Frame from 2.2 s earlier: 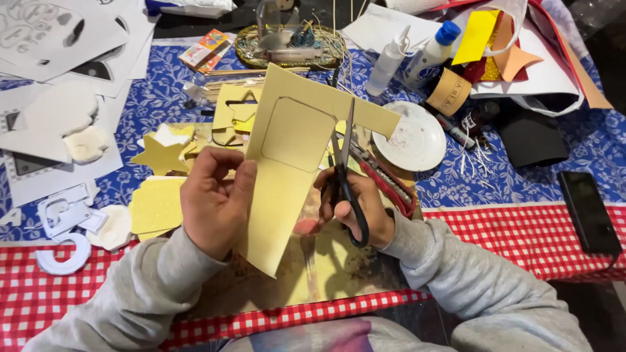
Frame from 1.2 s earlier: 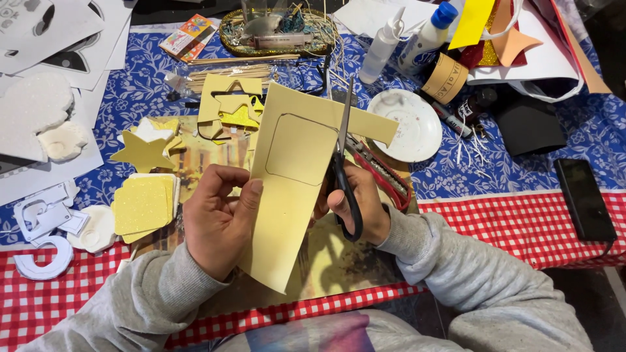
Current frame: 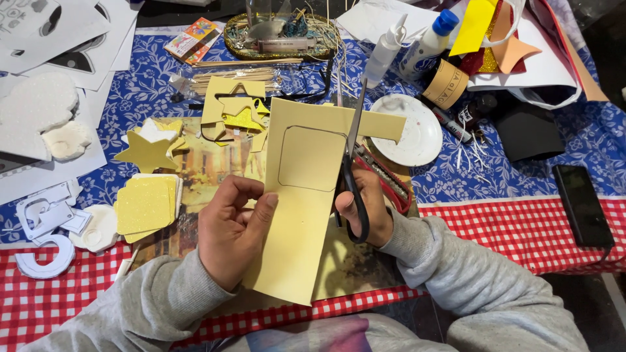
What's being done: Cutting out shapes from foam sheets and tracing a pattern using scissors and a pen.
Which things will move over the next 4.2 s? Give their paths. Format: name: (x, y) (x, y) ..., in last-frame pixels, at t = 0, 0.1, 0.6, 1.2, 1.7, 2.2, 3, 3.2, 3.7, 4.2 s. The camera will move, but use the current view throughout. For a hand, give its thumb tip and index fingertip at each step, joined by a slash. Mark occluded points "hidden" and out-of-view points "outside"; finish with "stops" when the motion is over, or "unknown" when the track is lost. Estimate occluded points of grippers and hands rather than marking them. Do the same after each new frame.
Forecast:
black-handled scissors: (347, 168) (347, 168) (343, 165) (342, 161) (337, 160) (336, 163) (335, 163) (335, 163) (332, 161) (319, 181)
pale yellow foam sheet: (303, 196) (303, 195) (300, 195) (290, 185) (263, 178) (249, 182) (247, 183) (246, 183) (246, 183) (204, 175)
left hand: (272, 199)/(263, 194) (270, 199)/(262, 192) (268, 199)/(260, 192) (256, 191)/(249, 180) (225, 172)/(222, 162) (214, 168)/(215, 157) (212, 167)/(213, 157) (211, 167)/(214, 157) (211, 167)/(213, 157) (265, 219)/(273, 178)
right hand: (344, 204)/(329, 196) (344, 205)/(332, 197) (339, 204)/(326, 193) (338, 197)/(323, 173) (338, 196)/(323, 178) (345, 199)/(334, 184) (344, 198)/(339, 188) (342, 199)/(340, 188) (340, 201)/(339, 189) (316, 215)/(314, 208)

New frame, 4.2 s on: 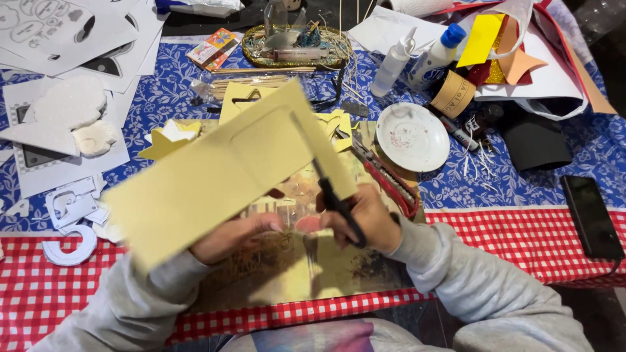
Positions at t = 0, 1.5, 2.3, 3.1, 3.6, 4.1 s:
black-handled scissors: (326, 186) (327, 201) (327, 201) (323, 193) stops
pale yellow foam sheet: (217, 176) (228, 211) (228, 210) (209, 197) (203, 187) (181, 139)
left hand: (274, 220)/(282, 181) (281, 204)/(298, 211) (277, 201)/(291, 211) (269, 195)/(277, 211) (266, 195)/(271, 207) (249, 183)/(248, 190)
right hand: (322, 219)/(320, 212) (310, 224)/(304, 208) (314, 220)/(304, 209) (307, 223)/(304, 215) (313, 221)/(310, 215) (319, 223)/(316, 216)

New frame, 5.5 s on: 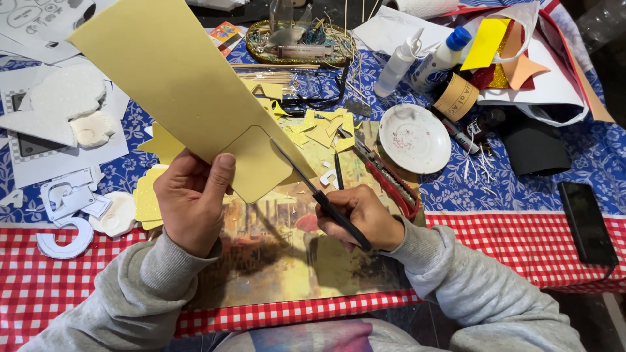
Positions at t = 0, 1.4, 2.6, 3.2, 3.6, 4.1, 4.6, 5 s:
pale yellow foam sheet: (186, 88) (207, 103) (218, 111) (249, 123) (257, 132) (270, 129) (287, 123) (297, 121)
left hand: (226, 158)/(227, 161) (238, 164)/(241, 164) (260, 180)/(265, 173) (274, 188)/(284, 181) (283, 198)/(293, 190) (278, 195)/(285, 188) (272, 190)/(277, 173) (266, 184)/(266, 177)
right hand: (323, 226)/(324, 227) (321, 226)/(321, 227) (320, 230)/(322, 230) (315, 227)/(308, 218) (315, 227)/(300, 206) (321, 226)/(313, 217) stops

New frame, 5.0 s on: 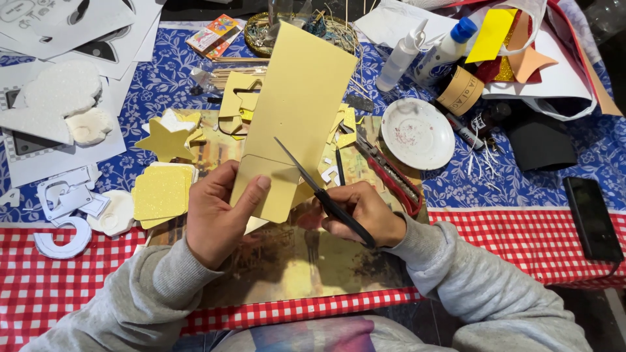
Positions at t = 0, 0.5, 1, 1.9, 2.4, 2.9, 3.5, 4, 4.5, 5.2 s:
black-handled scissors: (322, 196) (321, 197) (321, 199) (319, 201) (317, 202) (317, 201) (329, 193) (316, 206) stops
pale yellow foam sheet: (296, 117) (307, 119) (310, 126) (313, 130) (315, 141) (296, 152) (299, 162) stops
yellow foam rounded square: hidden hidden hidden hidden hidden (269, 197) (265, 192) (282, 213) (282, 213) (274, 212)
left hand: (265, 181)/(265, 174) (259, 178)/(257, 176) (254, 174)/(253, 169) (259, 178)/(263, 175) (267, 181)/(271, 180) (266, 183)/(272, 179) (273, 188)/(271, 181) (287, 202)/(285, 191) (286, 199)/(286, 193) (281, 197)/(280, 189)
right hand: (325, 228)/(314, 212) (330, 231)/(321, 217) (332, 230)/(322, 217) (327, 231)/(309, 222) (325, 233)/(308, 222) (326, 235)/(325, 230) (328, 225)/(325, 221) (319, 248)/(316, 227) (322, 249)/(309, 225) (322, 247)/(309, 224)

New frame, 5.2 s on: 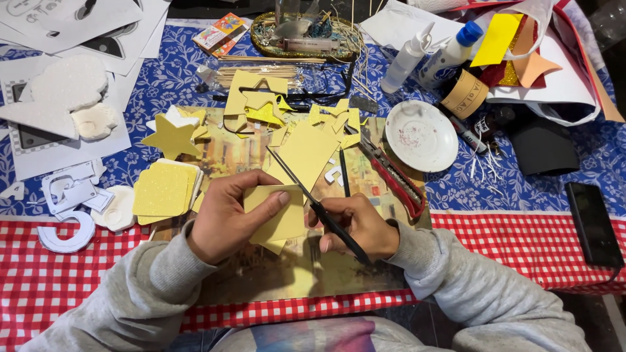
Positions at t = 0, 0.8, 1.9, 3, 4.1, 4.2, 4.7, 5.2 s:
black-handled scissors: (317, 207) (319, 206) (318, 202) (344, 155) (383, 119) (383, 117) (354, 186) (309, 216)
pale yellow foam sheet: (303, 158) (303, 158) (303, 158) (303, 158) (309, 146) (305, 120) (197, 50) (335, 176)
yellow foam rounded square: (276, 212) (263, 201) (261, 197) (166, 189) (176, 204) stops
left hand: (283, 198)/(282, 190) (276, 193)/(271, 180) (275, 190)/(271, 179) (147, 217)/(156, 201) (230, 131)/(238, 116) (221, 124)/(235, 111) (157, 84)/(170, 67) (255, 193)/(290, 178)
right hand: (323, 248)/(310, 225) (324, 248)/(322, 226) (322, 240)/(323, 221) (327, 179)/(335, 173) (365, 138)/(371, 131) (364, 137)/(370, 132) (346, 205)/(351, 165) (332, 247)/(321, 199)

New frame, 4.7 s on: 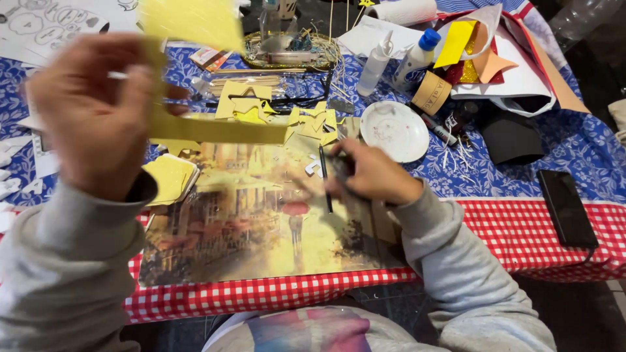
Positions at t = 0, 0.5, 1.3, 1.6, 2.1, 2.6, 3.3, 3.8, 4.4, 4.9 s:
black-handled scissors: (337, 176) (298, 205) (305, 207) stops
pale yellow foam sheet: (186, 44) (299, 139) (517, 170) (509, 174) stops
large white foam sheet: (518, 82) (518, 82) (518, 82) (518, 82) (506, 95) (519, 88) (527, 68) (538, 62) (549, 50) (535, 62)
plastic bag of colored foam scraps: (472, 54) (472, 54) (472, 54) (472, 54) (472, 54) (472, 54) (478, 34) (480, 39) (468, 43) (451, 61)
silver glitter foam strip: hidden hidden hidden hidden hidden hidden (479, 35) (476, 71) (475, 71) (468, 94)
left hand: (157, 72)/(167, 59) (237, 161)/(265, 146) (264, 206)/(260, 170) (263, 212)/(261, 186) (311, 229)/(319, 210) (307, 223)/(315, 205) (307, 223)/(312, 208) (305, 226)/(310, 213) (303, 239)/(309, 223) (353, 210)/(358, 202)
right hand: (328, 189)/(332, 155) (317, 228)/(305, 185) (531, 164)/(527, 165) (532, 163)/(548, 163) (494, 102)/(506, 76) (511, 122)/(512, 83) (582, 47)/(576, 42) (615, 41)/(608, 40) outside (610, 64)/(610, 67)

